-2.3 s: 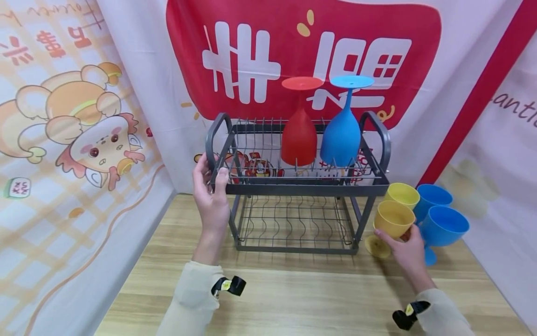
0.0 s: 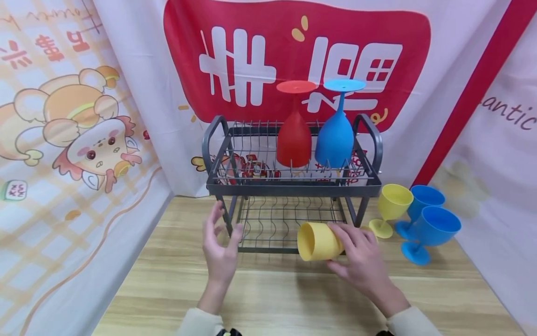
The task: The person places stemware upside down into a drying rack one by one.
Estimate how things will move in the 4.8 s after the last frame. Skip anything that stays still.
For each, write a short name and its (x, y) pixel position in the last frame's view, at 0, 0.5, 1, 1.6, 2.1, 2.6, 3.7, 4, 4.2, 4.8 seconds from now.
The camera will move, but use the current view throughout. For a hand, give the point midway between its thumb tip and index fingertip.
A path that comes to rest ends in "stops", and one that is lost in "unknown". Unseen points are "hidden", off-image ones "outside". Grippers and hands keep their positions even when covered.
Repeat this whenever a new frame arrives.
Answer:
golden yellow plastic goblet: (326, 242) (300, 247) (295, 249) (296, 243) (300, 241) (302, 245) (355, 240) (369, 237) (374, 239) (397, 230)
left hand: (228, 211) (281, 237) (282, 244) (277, 243) (283, 247) (284, 252) (221, 215) (199, 188) (202, 173) (211, 160)
right hand: (323, 243) (297, 247) (289, 249) (302, 247) (307, 242) (300, 246) (352, 239) (366, 236) (371, 238) (395, 232)

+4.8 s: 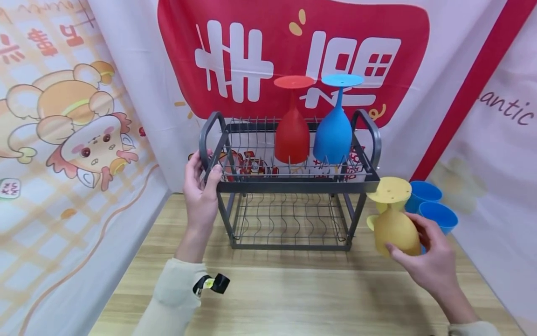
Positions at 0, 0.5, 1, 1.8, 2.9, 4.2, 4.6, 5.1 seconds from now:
golden yellow plastic goblet: (395, 227) (414, 211) (414, 155) (331, 124) (244, 120) (246, 131) stops
right hand: (393, 228) (410, 212) (410, 158) (327, 126) (242, 122) (243, 137) (246, 136) (247, 134)

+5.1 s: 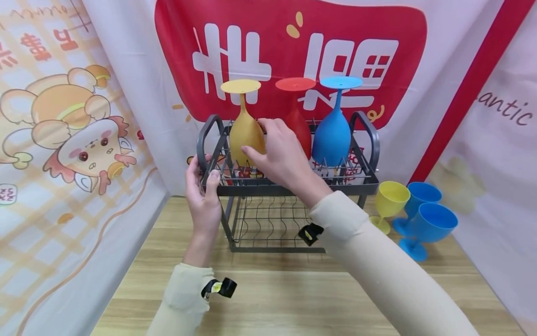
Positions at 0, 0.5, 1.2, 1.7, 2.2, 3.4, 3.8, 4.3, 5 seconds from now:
blue plastic goblet: (430, 227) (430, 227) (430, 227) (430, 227) (430, 227) (426, 226) (426, 227) (424, 230) (397, 239)
right hand: (245, 137) (264, 157) (354, 166) (414, 167) (447, 183) (427, 223) (428, 226) (426, 228) (393, 238)

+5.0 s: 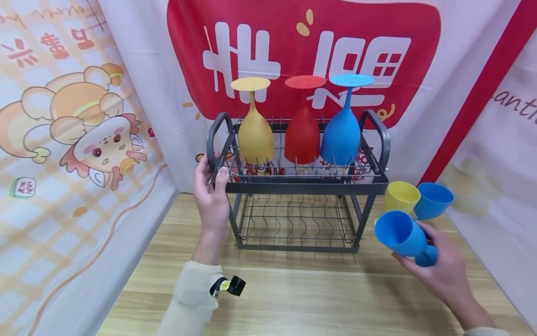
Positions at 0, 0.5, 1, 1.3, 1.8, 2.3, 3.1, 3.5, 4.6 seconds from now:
blue plastic goblet: (406, 239) (380, 238) (353, 235) (332, 239) (319, 242) (313, 235) (315, 236) (315, 240) (323, 223)
left hand: (213, 160) (211, 179) (263, 221) (295, 232) (300, 239) (291, 237) (293, 241) (296, 246) (230, 227)
right hand: (401, 239) (377, 238) (349, 236) (326, 242) (309, 246) (315, 243) (313, 236) (314, 237) (320, 219)

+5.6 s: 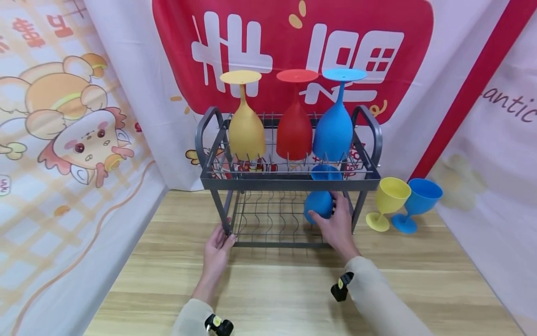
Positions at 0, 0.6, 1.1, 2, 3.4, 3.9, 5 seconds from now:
lemon yellow plastic goblet: (389, 200) (389, 200) (389, 200) (389, 200) (388, 199) (385, 197) (391, 215)
right hand: (316, 199) (318, 203) (319, 204) (353, 228) (389, 201) (385, 196) (389, 209)

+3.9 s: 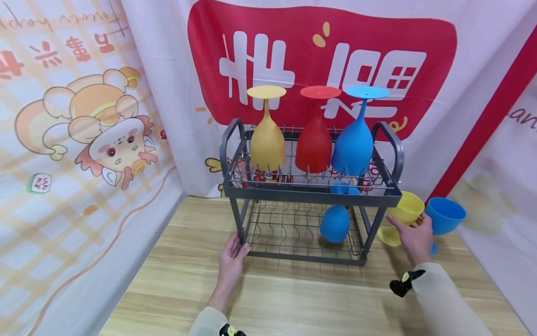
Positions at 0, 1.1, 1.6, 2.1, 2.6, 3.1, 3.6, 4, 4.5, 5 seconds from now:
lemon yellow plastic goblet: (404, 213) (410, 231) (413, 250) (395, 258) (366, 266) (337, 264) (316, 263) (307, 262) (301, 256) (295, 246)
left hand: (242, 236) (243, 235) (242, 236) (242, 236) (239, 236) (260, 246) (286, 250) (291, 254) (282, 250) (272, 250)
right hand: (403, 212) (408, 226) (407, 243) (387, 257) (358, 266) (330, 264) (307, 263) (298, 263) (297, 260) (301, 253)

